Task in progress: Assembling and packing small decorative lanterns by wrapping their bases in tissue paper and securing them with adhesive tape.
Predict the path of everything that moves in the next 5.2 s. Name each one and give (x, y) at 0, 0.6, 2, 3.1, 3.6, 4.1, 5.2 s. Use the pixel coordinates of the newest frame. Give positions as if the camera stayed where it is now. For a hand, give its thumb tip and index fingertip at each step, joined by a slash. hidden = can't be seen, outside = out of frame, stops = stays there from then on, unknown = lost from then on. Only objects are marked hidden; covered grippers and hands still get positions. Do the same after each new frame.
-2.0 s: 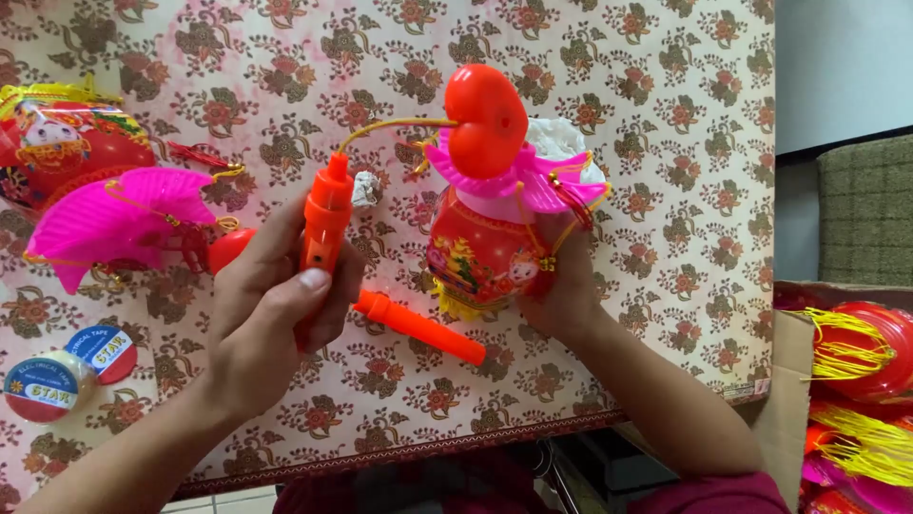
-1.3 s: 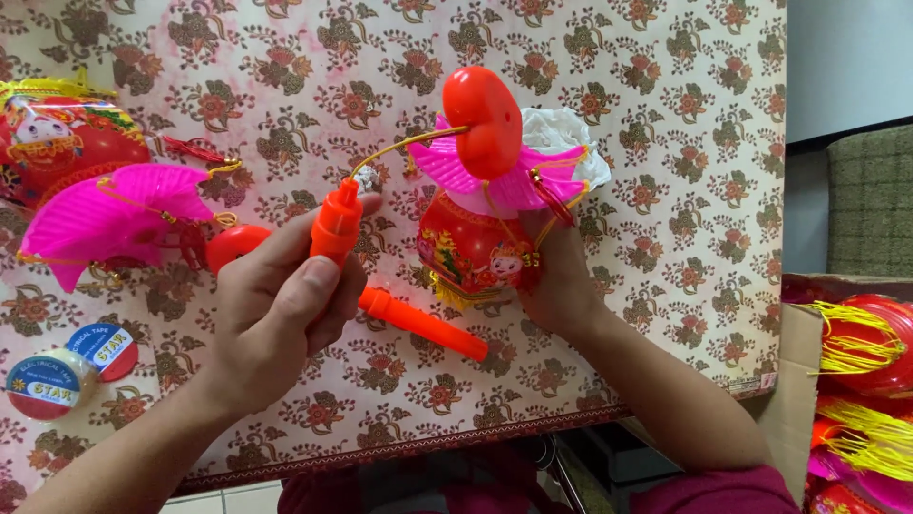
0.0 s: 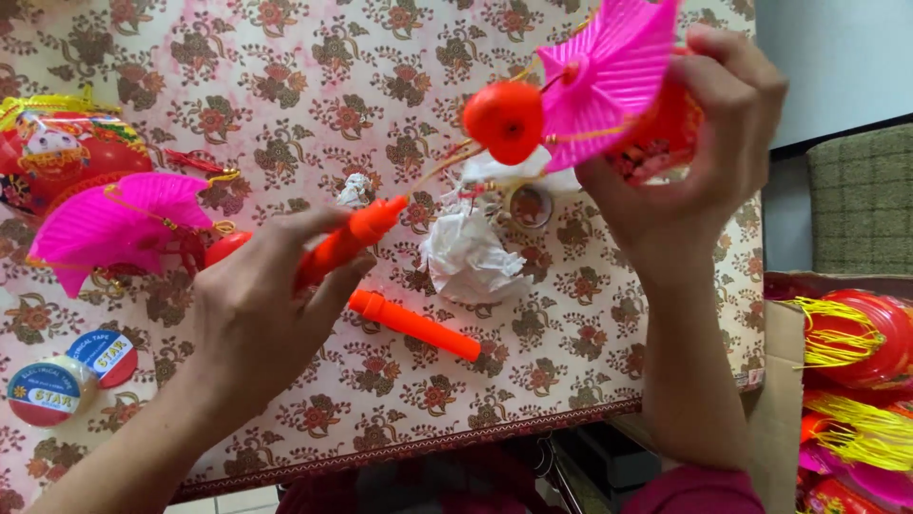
red lantern with pink roof: (639, 103) (554, 103) (548, 108) stops
orange tube handle: (335, 250) (362, 253) (378, 295) (390, 286) (390, 283) (396, 288) (390, 298)
orange handle cap with wire: (378, 217) (406, 240) (429, 283) (427, 274) (424, 274) (423, 280) (412, 289)
left hand: (365, 257)/(334, 216) (378, 260)/(367, 238) (385, 287)/(394, 273) (412, 305)/(398, 250) (386, 287)/(392, 253) (395, 300)/(402, 277) (392, 293)/(422, 283)
right hand: (579, 107)/(668, 64) (515, 128)/(545, 84) (410, 314)/(429, 271) (405, 282)/(424, 258) (420, 291)/(419, 255) (416, 265)/(433, 280) (397, 288)/(405, 296)

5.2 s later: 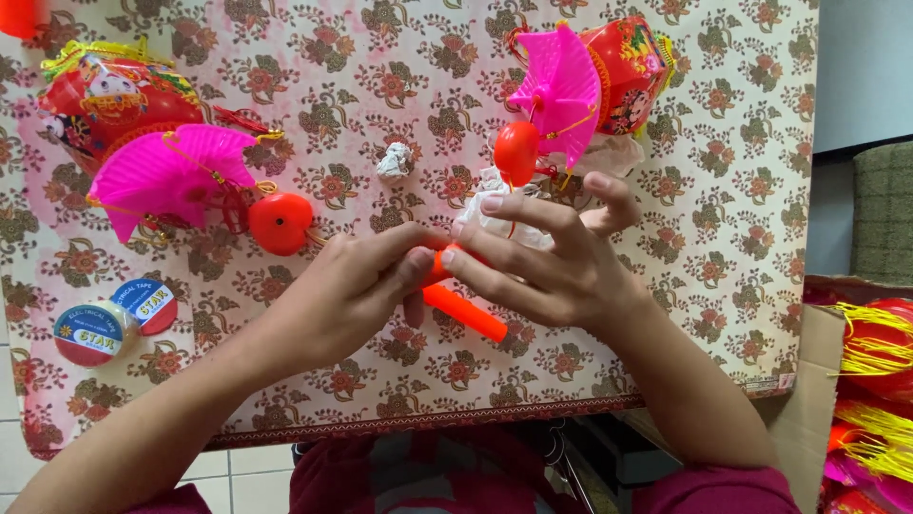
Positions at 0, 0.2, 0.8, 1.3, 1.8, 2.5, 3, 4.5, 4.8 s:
orange tube handle: (431, 264) (415, 265) (384, 237) (403, 249) (443, 245) (441, 258) (432, 246) (426, 264) (417, 258)
orange handle cap with wire: (449, 260) (455, 257) (476, 202) (446, 207) stops
blue AA battery: hidden hidden (394, 226) (415, 243) (465, 237) hidden hidden (566, 190) (566, 190)
left hand: (433, 259)/(460, 253) (452, 295)/(435, 243) (404, 247)/(414, 216) (426, 263)/(435, 228) (441, 251)/(454, 226) (442, 271)/(441, 237) (415, 233)/(455, 222) (451, 289)/(420, 238) (447, 286)/(411, 234)
right hand: (438, 255)/(448, 262) (444, 258)/(448, 241) (483, 196)/(464, 189) (472, 233)/(459, 221) (487, 261)/(498, 243) (585, 213)/(589, 207) (498, 229)/(475, 216) (599, 215)/(604, 212) (587, 229)/(589, 215)

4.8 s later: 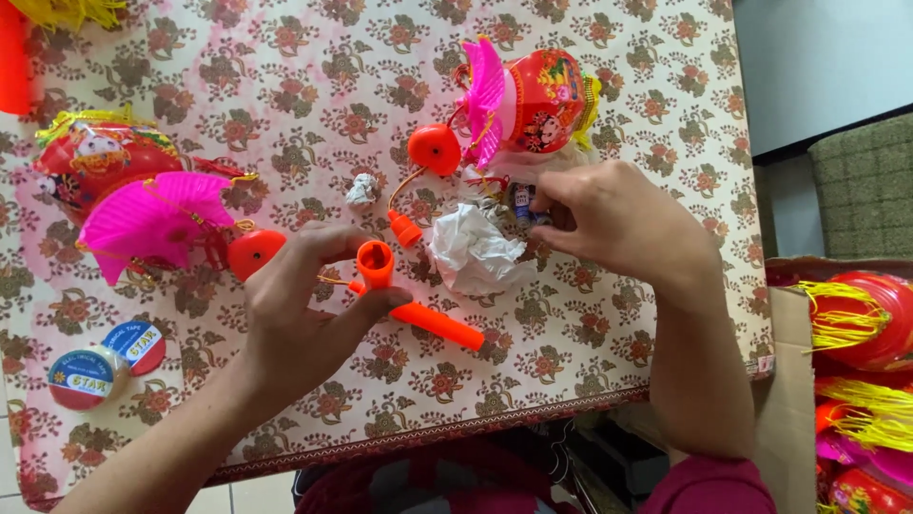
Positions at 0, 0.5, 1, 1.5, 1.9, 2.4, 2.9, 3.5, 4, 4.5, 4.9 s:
orange tube handle: (375, 268) (341, 246) (383, 266) (375, 250) (371, 261) (386, 265) (389, 263) (395, 247) (398, 261) (401, 275) (403, 287)
orange handle cap with wire: (405, 228) (405, 228) (404, 223) (442, 223) (442, 224) (431, 246) (430, 250) (425, 235) (435, 245) (446, 256) (456, 265)
left hand: (406, 292)/(367, 247) (350, 251)/(363, 210) (382, 274)/(394, 245) (384, 258)/(382, 228) (401, 271)/(372, 235) (412, 281)/(392, 247) (404, 275)/(395, 242) (393, 260)/(403, 225) (456, 281)/(483, 258) unknown
right hand: (540, 233)/(541, 219) (528, 228)/(534, 202) (432, 254)/(378, 222) (432, 220)/(446, 203) (440, 223)/(445, 211) (426, 262)/(421, 231) (424, 254)/(419, 251) (424, 247)/(420, 229) (443, 267)/(441, 260) (450, 237)/(450, 240) (456, 269)/(452, 249)

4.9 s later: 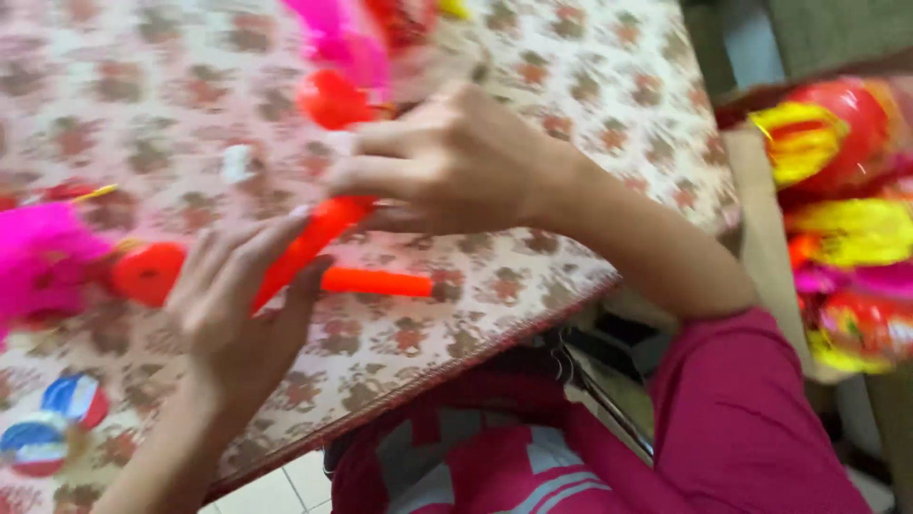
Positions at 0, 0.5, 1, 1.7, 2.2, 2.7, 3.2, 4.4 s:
red lantern with pink roof: (374, 21) (361, 12) outside (300, 17) (280, 13) (280, 13) (305, 19) (247, 170)
orange tube handle: (302, 248) (316, 284) (336, 251) (277, 226) (292, 244) (308, 238) (278, 211) (83, 165)
orange handle cap with wire: (351, 207) (358, 255) (385, 210) (351, 194) (366, 206) (346, 216) (333, 190) (15, 123)
white tissue paper: (446, 57) (446, 57) (446, 57) (446, 57) (446, 57) (446, 57) (446, 57) (394, 36)
left hand: (323, 247)/(304, 215) (306, 254)/(349, 275) (300, 262)/(307, 250) (268, 265)/(254, 189) (294, 281)/(241, 207) (311, 262)/(297, 208) (264, 227)/(253, 194) (223, 213)/(206, 153)
right hand: (347, 211)/(335, 190) (365, 269)/(354, 266) (392, 227)/(399, 226) (366, 213)/(348, 180) (373, 222)/(358, 193) (368, 230)/(342, 213) (466, 17)/outside (388, 25)/outside

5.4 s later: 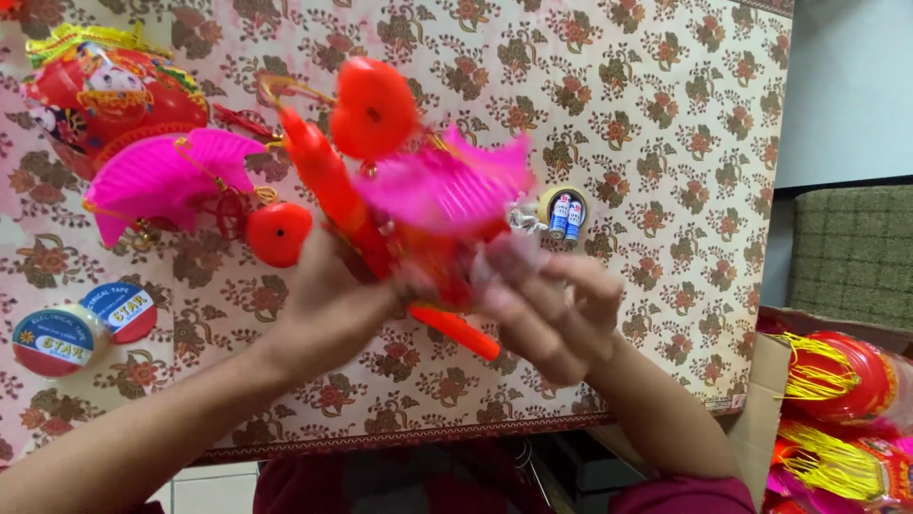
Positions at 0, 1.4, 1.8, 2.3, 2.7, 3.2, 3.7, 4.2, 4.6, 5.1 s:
red lantern with pink roof: (442, 228) (451, 238) (451, 255) (443, 224) (440, 216) (456, 236) (464, 231) (448, 225) (461, 261) (442, 235)
orange tube handle: (335, 193) (352, 170) (354, 176) (317, 158) (317, 163) (362, 191) (357, 191) (355, 171) (360, 170) (353, 164)
orange handle cap with wire: (298, 131) (333, 119) (336, 125) (282, 112) (284, 118) (340, 131) (331, 128) (337, 120) (346, 130) (335, 116)
white tissue paper: (511, 260) (478, 312) (480, 325) (457, 302) (462, 294) (479, 252) (472, 288) (437, 298) (503, 292) (480, 284)
left hand: (450, 278)/(430, 187) (388, 224)/(422, 183) (400, 286)/(418, 205) (394, 243)/(387, 174) (391, 242)/(388, 188) (432, 300)/(423, 198) (427, 282)/(417, 196) (425, 280)/(429, 186) (435, 311)/(425, 200) (398, 245)/(420, 184)
right hand: (503, 289)/(483, 282) (496, 304)/(498, 320) (466, 320)/(476, 347) (459, 351)/(452, 323) (451, 325)/(452, 306) (517, 308)/(488, 287) (515, 301)/(498, 270) (476, 301)/(477, 311) (528, 266)/(532, 263) (517, 278)/(516, 276)

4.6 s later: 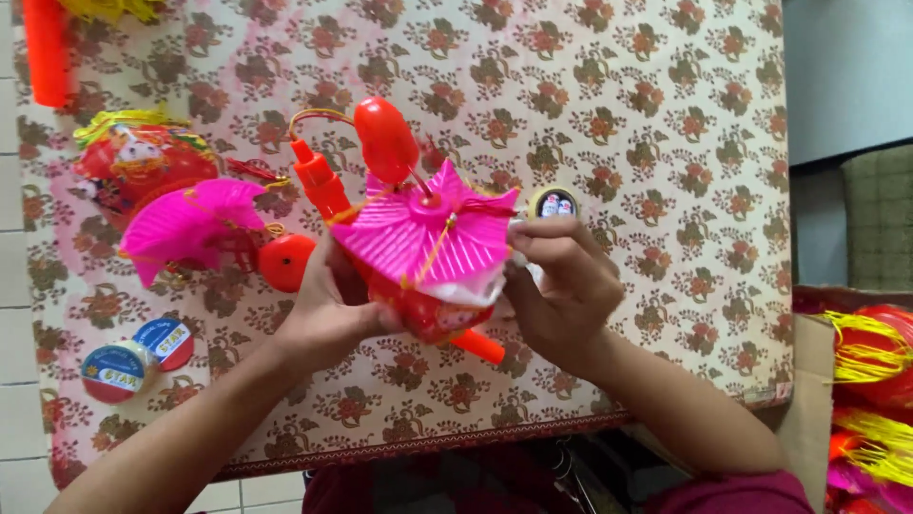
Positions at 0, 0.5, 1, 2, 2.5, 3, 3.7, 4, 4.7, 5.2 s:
red lantern with pink roof: (431, 264) (414, 243) (426, 249) (429, 240) (410, 224) (410, 230) (423, 258) (424, 264) (417, 240) (431, 268)
orange tube handle: (324, 193) (320, 189) (307, 210) (320, 194) (305, 190) (314, 191) (327, 202) (326, 205) (307, 190) (312, 205)
orange handle cap with wire: (307, 160) (297, 150) (273, 159) (296, 156) (279, 153) (286, 148) (303, 156) (302, 163) (281, 148) (287, 165)
white tissue paper: (478, 290) (453, 284) (461, 302) (437, 309) (475, 270) (446, 293) (454, 296) (452, 274) (458, 305) (468, 304)
left hand: (404, 312)/(393, 213) (365, 255)/(388, 199) (384, 293)/(380, 221) (382, 257)/(388, 212) (348, 234)/(375, 198) (357, 248)/(375, 194) (367, 259)/(382, 216) (371, 263)/(385, 227) (367, 263)/(371, 193) (390, 304)/(385, 214)
right hand: (496, 263)/(501, 260) (486, 275)/(481, 273) (502, 280)/(494, 274) (466, 310)/(465, 324) (474, 277)/(475, 290) (472, 277)/(470, 295) (483, 287)/(476, 289) (490, 271)/(472, 270) (476, 287)/(471, 308) (506, 276)/(491, 278)

